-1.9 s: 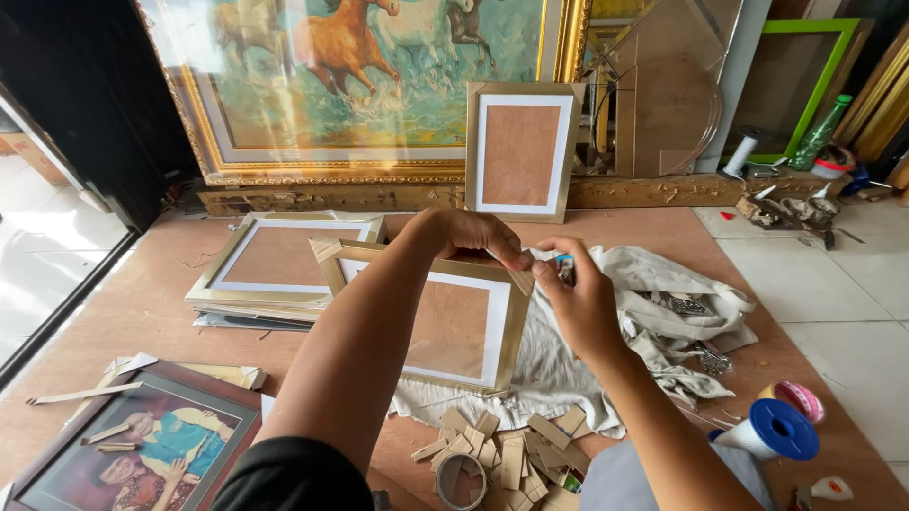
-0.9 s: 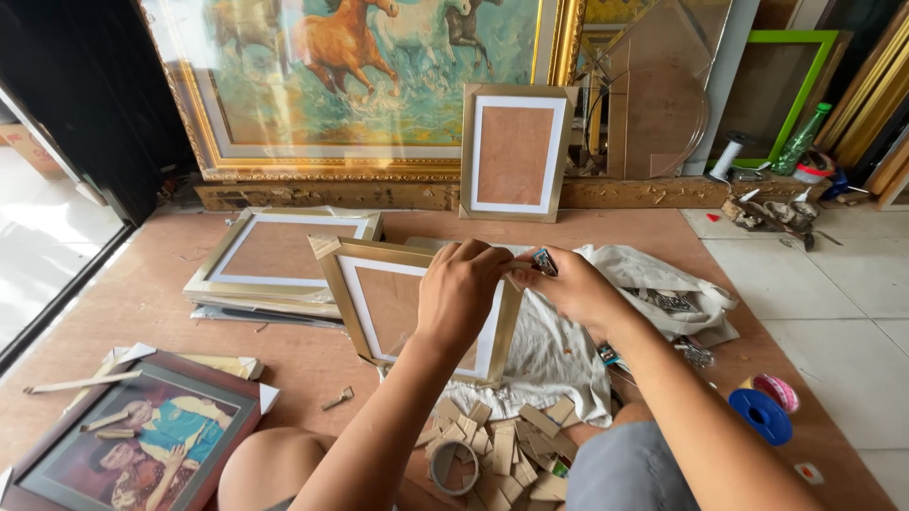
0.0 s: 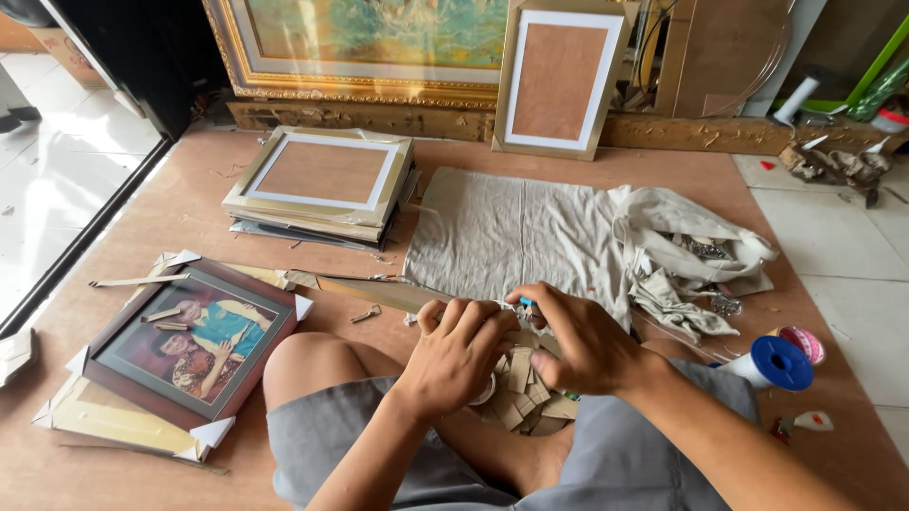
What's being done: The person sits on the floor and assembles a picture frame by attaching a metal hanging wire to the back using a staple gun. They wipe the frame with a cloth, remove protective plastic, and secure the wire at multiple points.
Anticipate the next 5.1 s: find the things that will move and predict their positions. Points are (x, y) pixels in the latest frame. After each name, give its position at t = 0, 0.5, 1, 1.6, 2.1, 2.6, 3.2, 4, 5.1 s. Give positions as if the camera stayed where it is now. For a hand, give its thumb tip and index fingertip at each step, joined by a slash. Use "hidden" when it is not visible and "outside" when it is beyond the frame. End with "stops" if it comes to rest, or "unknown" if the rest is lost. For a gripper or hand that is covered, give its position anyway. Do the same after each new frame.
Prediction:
gold picture frame with cardboard corners: (398, 295) (396, 326) (397, 330) (394, 333) (398, 288) (461, 225) (529, 212) (470, 228) (519, 210)
blue and metal stapler: (525, 307) (515, 346) (514, 346) (517, 330) (551, 334) (594, 186) (682, 229) hidden hidden
left hand: (511, 344)/(512, 319) (500, 366)/(505, 343) (501, 377)/(503, 333) (501, 380)/(503, 338) (506, 325)/(503, 300) (378, 294)/(365, 288) (409, 255)/(421, 262) (399, 267)/(416, 266) (398, 257)/(423, 250)
right hand: (533, 366)/(513, 298) (509, 374)/(507, 335) (512, 374)/(511, 341) (507, 386)/(502, 350) (517, 326)/(510, 305) (574, 177)/(567, 174) (690, 203)/(671, 198) (567, 301)/(565, 265) (539, 264)/(536, 266)

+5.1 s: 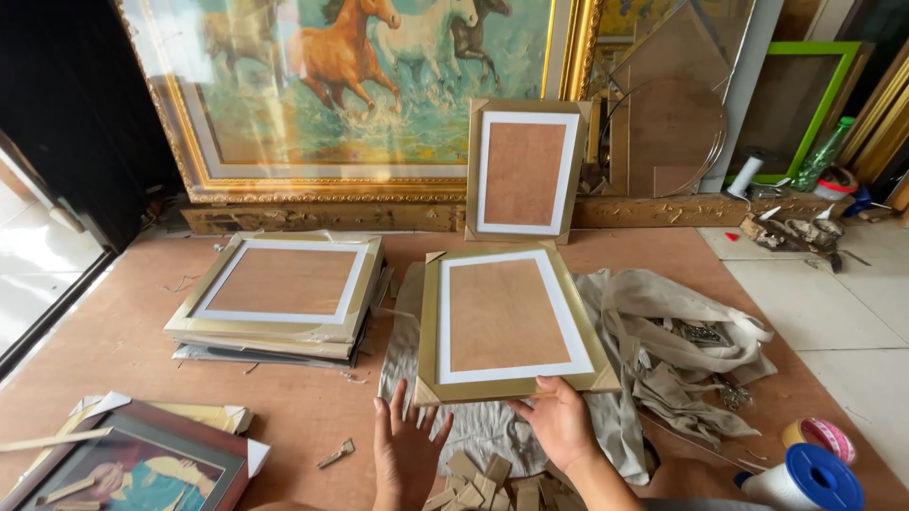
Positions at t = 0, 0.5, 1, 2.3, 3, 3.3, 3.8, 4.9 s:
gold picture frame with cardboard corners: (508, 319) (481, 328) (407, 360) (426, 378) (419, 380) (428, 378) (421, 384) (419, 376)
small white wiping rag: (685, 400) (685, 400) (685, 400) (576, 336) (491, 357) (356, 308) (455, 310) (449, 421)
left hand: (377, 398)/(405, 377) (340, 345)/(386, 331) (362, 359)/(404, 350) (314, 324)/(354, 327) (321, 336)/(359, 334) (311, 341)/(364, 323) (327, 335)/(364, 340) (301, 345)/(356, 324)
right hand: (538, 381)/(535, 383) (593, 350)/(571, 332) (554, 333)/(559, 342) (510, 330)/(508, 325) (481, 346)/(498, 331) (349, 309)/(358, 299) (450, 304)/(457, 298) (439, 418)/(446, 405)

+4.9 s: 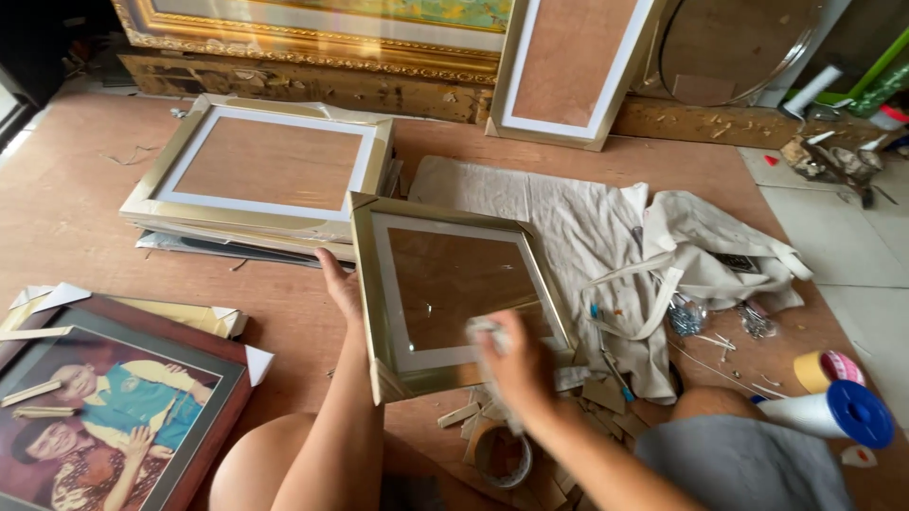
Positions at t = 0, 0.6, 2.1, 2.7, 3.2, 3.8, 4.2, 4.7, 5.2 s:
gold picture frame with cardboard corners: (457, 291) (458, 297) (470, 304) (470, 295) (480, 294) (501, 276) (577, 191) (585, 171) (586, 157)
small white wiping rag: (489, 341) (570, 318) (377, 229) (579, 302) (610, 303) (630, 306) (649, 309) hidden hidden
left hand: (319, 246)/(380, 225) (328, 240)/(373, 228) (347, 225)/(380, 220) (363, 229)/(390, 230) (380, 240)/(389, 237) (362, 236)/(385, 222) (356, 238)/(397, 214) (360, 226)/(402, 198) (359, 221)/(401, 190)
right hand: (483, 338)/(490, 324) (561, 311)/(570, 304) (370, 225)/(377, 222) (573, 300)/(576, 287) (598, 260)/(602, 255) (628, 256)/(599, 264) (599, 227)/(591, 225) (593, 180)/(583, 180) (605, 142)/(591, 149)

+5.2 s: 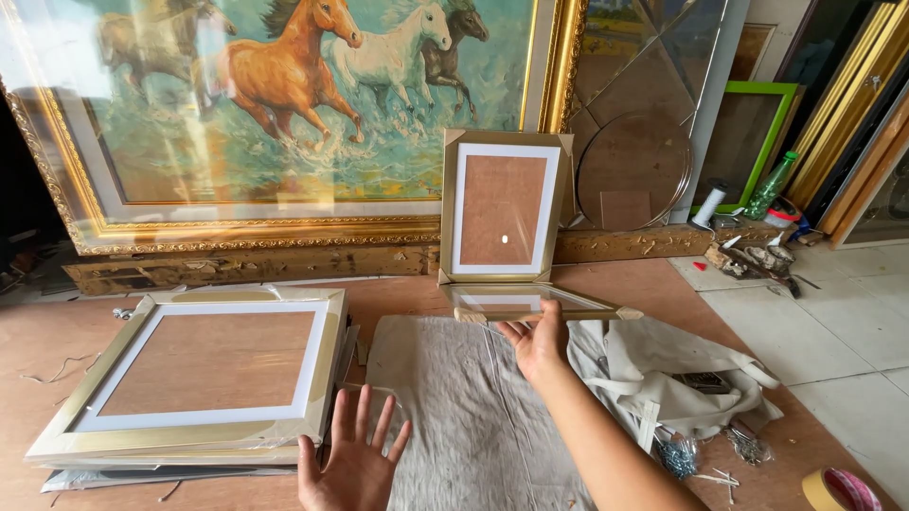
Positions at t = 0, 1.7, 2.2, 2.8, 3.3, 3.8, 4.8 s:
gold picture frame with cardboard corners: (533, 301) (504, 213) stops
gold picture frame with white mat: (207, 362) (207, 362) (207, 365) (196, 360) (375, 355) (472, 481) (468, 501)
left hand: (300, 434)/(346, 389) (322, 412)/(356, 378) (237, 462)/(245, 451) (228, 443)/(217, 441) (233, 503)/(292, 461) outside outside
right hand: (543, 299)/(532, 305) (499, 256)/(474, 270) (302, 363)/(307, 365) (287, 359)/(299, 354) (497, 372)/(476, 380) (583, 468)/(569, 475) outside/(576, 493)

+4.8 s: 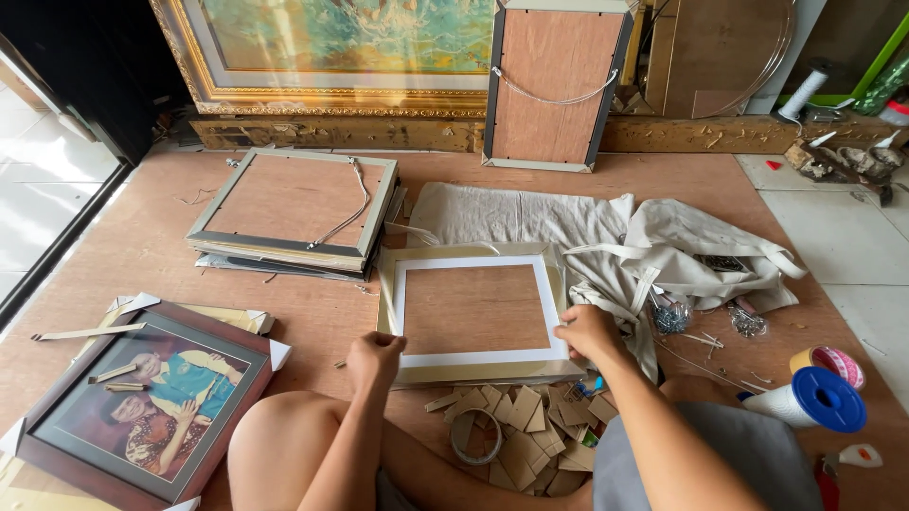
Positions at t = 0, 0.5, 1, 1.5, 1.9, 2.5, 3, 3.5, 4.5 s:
clear protective plastic strips: (391, 315) (465, 321) (444, 298) (411, 309) (426, 322) (410, 319) (429, 315) (451, 318) (516, 333)
left hand: (405, 344)/(399, 343) (463, 327)/(482, 337) (460, 310)/(466, 331) (445, 315)/(444, 332) (442, 319)/(462, 334) (432, 319)/(431, 340) (452, 317)/(458, 335) (475, 327)/(494, 334) (515, 342)/(498, 373)
right hand: (555, 332)/(562, 318) (460, 336)/(463, 335) (538, 257)/(530, 232) (528, 256)/(521, 263) (472, 330)/(475, 332) (556, 381)/(557, 368) (543, 378)/(537, 363) (521, 309)/(523, 301) (513, 287)/(521, 308)

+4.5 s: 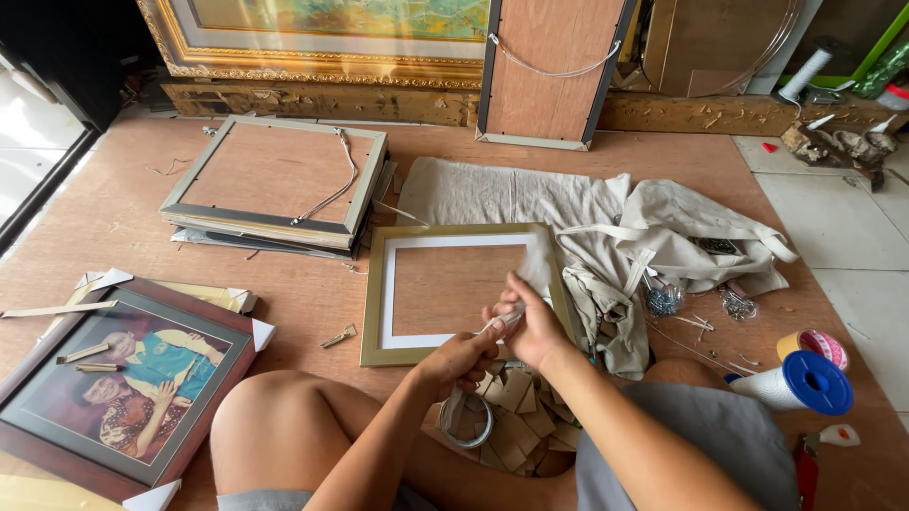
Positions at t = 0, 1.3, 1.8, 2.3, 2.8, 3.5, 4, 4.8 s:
clear protective plastic strips: (508, 315) (485, 320) (501, 293) (481, 308) (464, 311) (475, 329) (477, 305) (444, 286)
left hand: (506, 324)/(488, 355) (467, 325)/(467, 332) (483, 332)/(488, 322) (484, 330)/(484, 324) (469, 313)/(458, 312) (467, 329)/(459, 314) (463, 314)/(461, 311) (473, 316)/(468, 311)
right hand: (507, 267)/(513, 289) (459, 327)/(470, 329) (483, 285)/(481, 315) (484, 283)/(487, 311) (469, 322)/(462, 297) (478, 324)/(469, 312) (492, 310)/(497, 299) (499, 284)/(483, 247)

